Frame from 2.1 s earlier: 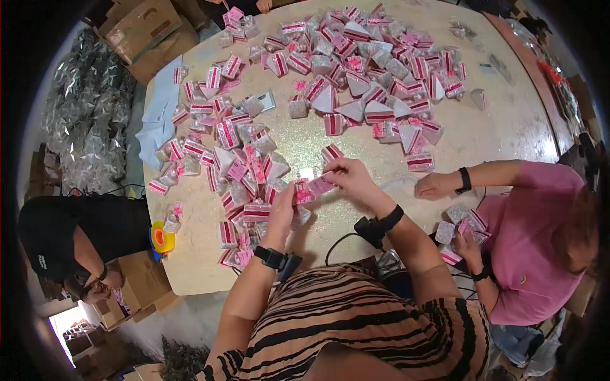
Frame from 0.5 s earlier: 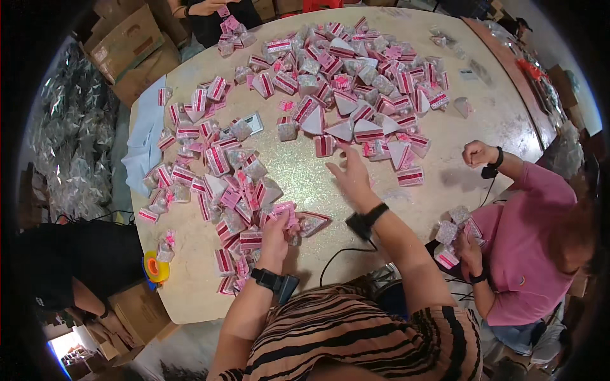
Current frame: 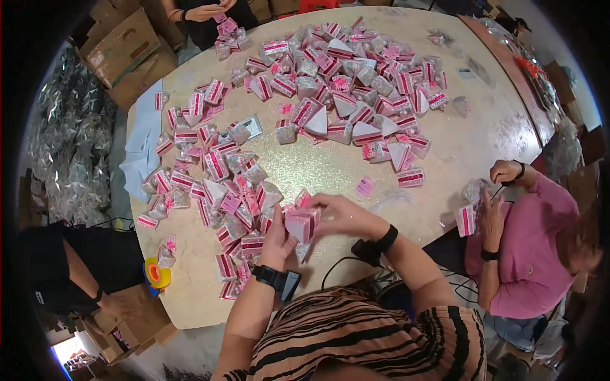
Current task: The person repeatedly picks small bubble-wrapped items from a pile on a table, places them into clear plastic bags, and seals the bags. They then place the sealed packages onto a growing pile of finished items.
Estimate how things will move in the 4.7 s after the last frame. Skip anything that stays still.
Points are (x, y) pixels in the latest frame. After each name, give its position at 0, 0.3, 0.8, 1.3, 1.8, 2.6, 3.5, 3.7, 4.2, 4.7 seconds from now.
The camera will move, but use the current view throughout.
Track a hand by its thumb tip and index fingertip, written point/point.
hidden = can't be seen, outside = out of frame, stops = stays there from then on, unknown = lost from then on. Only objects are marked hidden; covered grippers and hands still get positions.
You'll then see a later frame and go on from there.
bunch of pink-tagged triangular packets: (299, 236) (302, 225) (291, 242) (292, 234) (287, 235) (305, 229) (324, 231) (317, 226) (311, 225) (310, 237)
triangular packet with pink stripes: (340, 132) (340, 132) (329, 127) (350, 194) (308, 234) hidden hidden hidden hidden hidden
triangular packet with pink stripes: (366, 134) (366, 134) (366, 134) (366, 134) (366, 134) (362, 132) (341, 252) (334, 240) hidden hidden
triangular packet with pink stripes: (376, 152) (376, 152) (376, 152) (376, 152) (376, 152) (376, 152) (376, 152) (374, 157) (326, 255) (327, 268)
pink paper tag: hidden hidden hidden (343, 184) (344, 189) (347, 196) stops
left hand: (281, 206)/(298, 208) (292, 216)/(294, 221) (290, 234)/(292, 243) (286, 224)/(288, 228) (294, 221)/(294, 222) (299, 220)/(307, 227) (314, 214)/(320, 213) (311, 215)/(317, 212) (307, 212)/(317, 211) (310, 216)/(318, 224)
right hand: (316, 227)/(309, 207) (318, 174)/(319, 165) (324, 133)/(324, 130) (350, 173)/(351, 171) (303, 213)/(300, 210) (365, 138)/(369, 123) (365, 190)/(357, 171) (378, 159)/(377, 140) (340, 256)/(322, 235) (340, 268)/(325, 244)

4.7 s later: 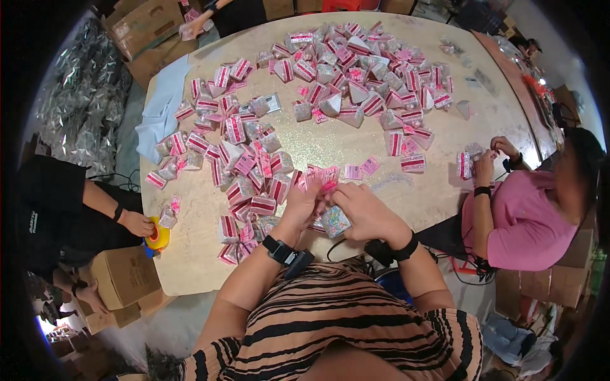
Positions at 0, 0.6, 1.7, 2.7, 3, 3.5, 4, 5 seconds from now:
bunch of pink-tagged triangular packets: (319, 195) (320, 210) (324, 222) (323, 206) (321, 198) (321, 202) stops
triangular packet with pink stripes: (335, 220) (328, 244) hidden hidden hidden hidden hidden hidden
left hand: (321, 176)/(328, 185) (333, 200)/(331, 187) (305, 187)/(325, 196) (290, 167)/(328, 180) (286, 169)/(318, 175) (285, 170)/(317, 174) (296, 163)/(327, 178) (295, 166)/(320, 180)
right hand: (345, 229)/(333, 202) (344, 193)/(340, 187) (320, 199)/(322, 192) (325, 187)/(326, 180) (328, 187)/(330, 181) (326, 190)/(326, 181) (332, 187)/(331, 180) (323, 181)/(323, 177)

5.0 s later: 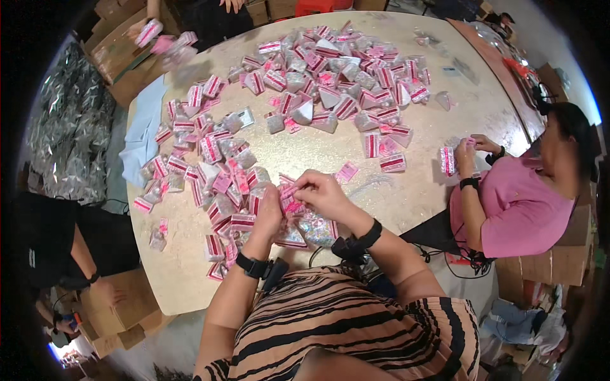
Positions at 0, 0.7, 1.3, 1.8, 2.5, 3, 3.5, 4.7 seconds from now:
bunch of pink-tagged triangular packets: (301, 215) (303, 215) (300, 221) (298, 229) (294, 243) (296, 249) (296, 248) (293, 241)
triangular packet with pink stripes: (372, 145) (370, 138) (306, 214) (298, 243) hidden hidden hidden hidden
left hand: (267, 181)/(295, 193) (267, 183)/(301, 197) (270, 183)/(311, 193) (276, 185)/(307, 200) (271, 186)/(309, 196) (272, 193)/(312, 204) (274, 192)/(309, 202) (292, 219)/(300, 223)
right hand: (296, 194)/(296, 189) (366, 143)/(381, 127) (325, 227)/(305, 200) (303, 246)/(299, 217) (300, 242)/(290, 209) (302, 244)/(289, 213) (298, 239)/(289, 212) (376, 216)/(377, 215)

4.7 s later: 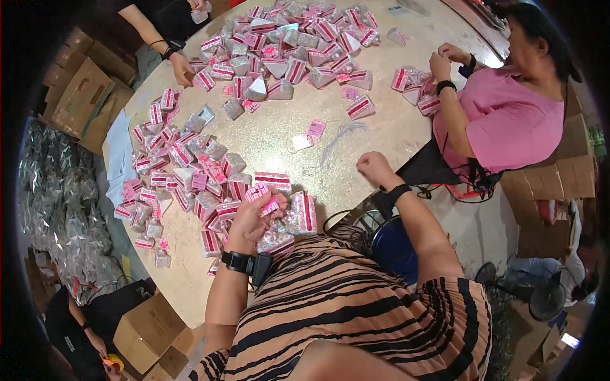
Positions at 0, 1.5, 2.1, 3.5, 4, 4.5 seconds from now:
thin clear plastic tie: hidden hidden (293, 180) (267, 187) (269, 187) hidden
left hand: (268, 190)/(278, 191) (269, 185)/(275, 187) (279, 180)/(284, 183) (275, 187)/(279, 183) stops
right hand: (359, 165)/(361, 164) (337, 168)/(341, 169) (299, 172)/(299, 172) (273, 186)/(272, 184) (273, 186)/(273, 183) (273, 194)/(271, 188)

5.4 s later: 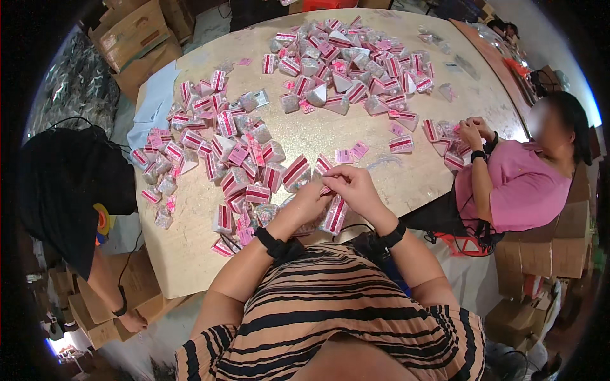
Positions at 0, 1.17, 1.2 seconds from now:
left hand: (333, 194)/(336, 183) (320, 185)/(323, 184) (319, 184)/(321, 184)

